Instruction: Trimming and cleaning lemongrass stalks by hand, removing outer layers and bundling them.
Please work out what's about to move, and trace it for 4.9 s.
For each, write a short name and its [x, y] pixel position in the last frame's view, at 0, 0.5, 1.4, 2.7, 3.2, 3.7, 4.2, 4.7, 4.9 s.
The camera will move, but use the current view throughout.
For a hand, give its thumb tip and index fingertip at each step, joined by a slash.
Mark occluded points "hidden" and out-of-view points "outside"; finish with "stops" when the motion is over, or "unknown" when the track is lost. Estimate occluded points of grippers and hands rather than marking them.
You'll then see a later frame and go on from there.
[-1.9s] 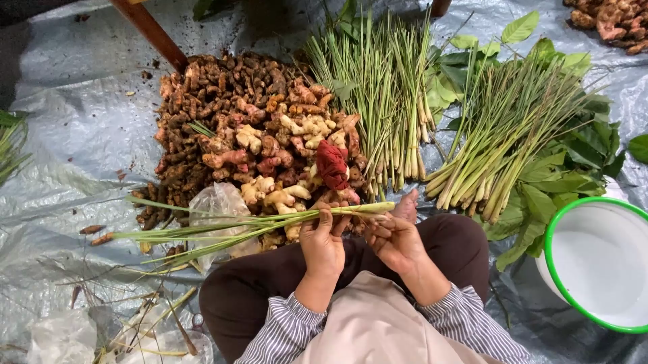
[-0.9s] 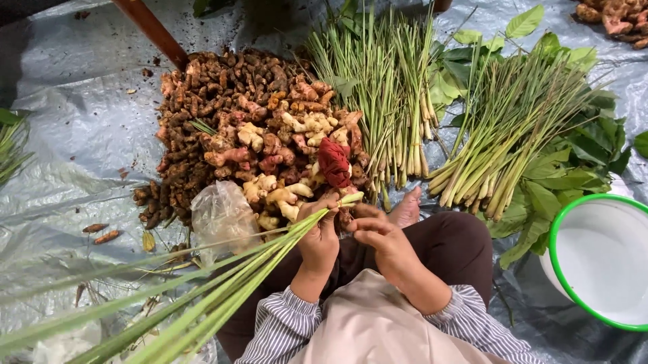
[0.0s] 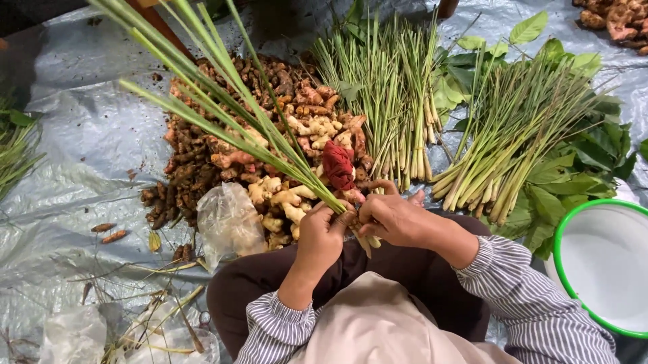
small lemongrass bundle: [263, 142] [223, 167] [278, 215] [282, 164] [304, 129] [318, 132] [426, 91] stops
left hand: [351, 209]/[354, 213] [341, 201]/[344, 205] [325, 209]/[331, 212] [369, 221]/[367, 212] [366, 221]/[366, 204] [358, 210]/[356, 194] [331, 207]/[333, 197] stops
right hand: [361, 227]/[368, 221] [383, 238]/[356, 218] [404, 214]/[400, 202] [362, 236]/[364, 231] [361, 249]/[358, 247] [369, 221]/[354, 216] [424, 146]/[422, 149] [409, 159]/[431, 148] [415, 160]/[423, 164]

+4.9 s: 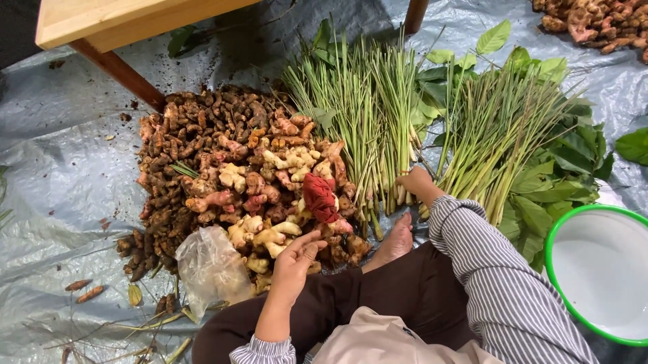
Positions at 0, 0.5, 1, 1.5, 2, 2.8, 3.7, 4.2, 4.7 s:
thick bunch of lemongrass stalks: [399, 142] [415, 104] [249, 159] [253, 162] [265, 171] [265, 171] [265, 170] [266, 161] [256, 172]
left hand: [315, 247]/[318, 234] [314, 244]/[320, 235] [272, 237]/[273, 230] [279, 244]/[277, 237] [276, 248]/[270, 242] [286, 258]/[288, 256] [304, 222]/[292, 224] [308, 220]/[300, 238] [299, 207]/[294, 216]
right hand: [399, 182]/[407, 184] [396, 165]/[402, 154] [276, 241]/[286, 217] [278, 249]/[282, 219] [350, 271]/[345, 275] [343, 267]/[346, 268] [346, 220]/[347, 217] [305, 247]/[316, 233] [309, 249]/[316, 236]

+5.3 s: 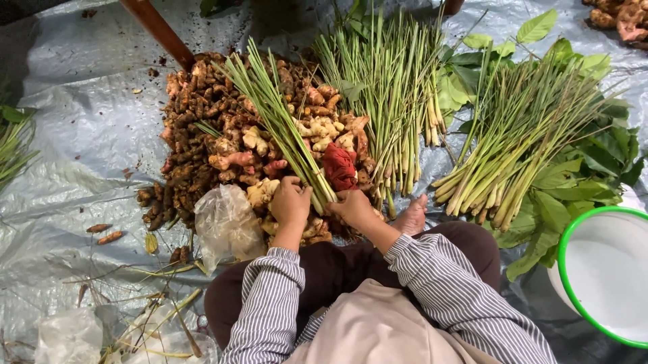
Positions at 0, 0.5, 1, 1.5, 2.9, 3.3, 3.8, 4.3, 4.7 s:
small lemongrass bundle: hidden hidden hidden hidden hidden hidden [529, 117] [425, 121] [367, 123]
left hand: [309, 188]/[296, 182] [317, 181]/[306, 185] [309, 181]/[307, 181] [305, 179]/[302, 175] [314, 199]/[295, 177] [313, 201]/[300, 181] [314, 197]/[306, 179] [401, 213]/[402, 213] [374, 214]/[379, 214]
right hand: [331, 205]/[336, 199] [326, 206]/[326, 202] [322, 213]/[323, 215] [322, 215]/[324, 202] [467, 172]/[474, 175] [468, 172]/[473, 173] [482, 147]/[487, 138] [403, 172]/[402, 161] [505, 141]/[504, 134]

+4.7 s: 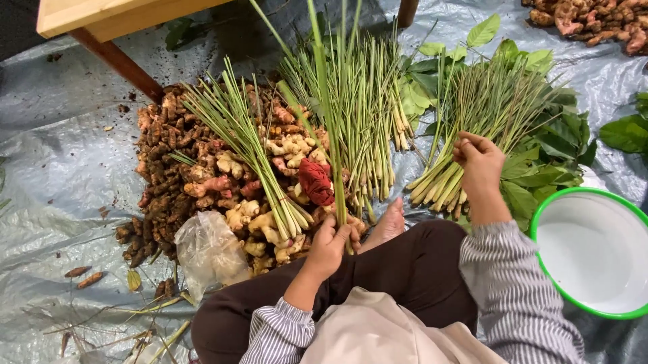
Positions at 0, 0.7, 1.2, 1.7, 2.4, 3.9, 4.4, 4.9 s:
small lemongrass bundle: [332, 136] [343, 142] [346, 150] [239, 162] [230, 218] [265, 299] stops
left hand: [349, 223]/[354, 223] [351, 221]/[356, 223] [356, 223]/[360, 213] [334, 211]/[327, 201] [333, 214]/[333, 215] [324, 241]/[320, 226] [326, 234]/[326, 224] [325, 226]/[325, 220]
right hand: [464, 139]/[462, 133] [452, 158]/[453, 164] [352, 216]/[352, 215] [348, 218]/[344, 203] [347, 209]/[336, 220] [365, 196]/[362, 194] [356, 199]/[351, 200] [342, 199]/[319, 210]

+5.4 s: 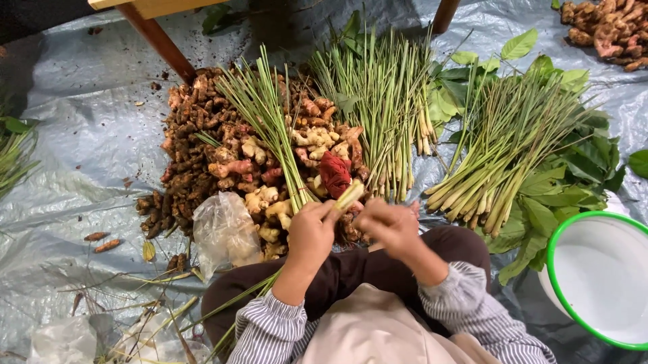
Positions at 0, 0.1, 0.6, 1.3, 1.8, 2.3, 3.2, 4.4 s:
small lemongrass bundle: [277, 275] [278, 275] [289, 269] [282, 266] [277, 272] [309, 259] [270, 289] [242, 268]
left hand: [337, 208]/[334, 200] [334, 204]/[329, 199] [329, 214]/[326, 196] [355, 223]/[355, 222] [334, 224]/[338, 214] [332, 206]/[343, 208] [334, 227]/[340, 225] [327, 231]/[324, 237]
right hand: [359, 221]/[355, 223] [348, 239]/[348, 244] [349, 241]/[362, 252] [405, 186]/[391, 198] [362, 221]/[355, 221] [374, 232]/[370, 200] [366, 260]/[354, 204] [359, 232]/[346, 210]

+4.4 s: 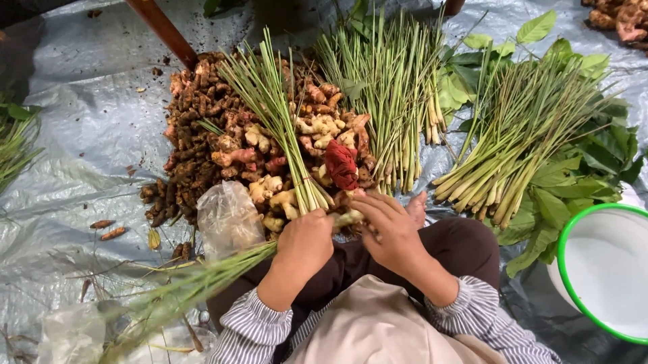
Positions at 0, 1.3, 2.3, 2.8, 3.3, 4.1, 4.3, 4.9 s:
small lemongrass bundle: [243, 261] [327, 118] [283, 143] [285, 128] [287, 133] stops
left hand: [329, 224]/[326, 230] [366, 212]/[364, 198] [326, 202]/[322, 193] [304, 179]/[293, 169] [301, 181]/[292, 169] [296, 185]/[297, 180] [326, 207]/[325, 198] [330, 211]/[336, 215]
right hand: [361, 225]/[348, 202] [349, 230]/[347, 229] [326, 239]/[329, 248] [303, 182]/[309, 169] [356, 194]/[351, 196] [345, 226]/[346, 231] [344, 215]/[342, 211] [345, 210]/[343, 209]

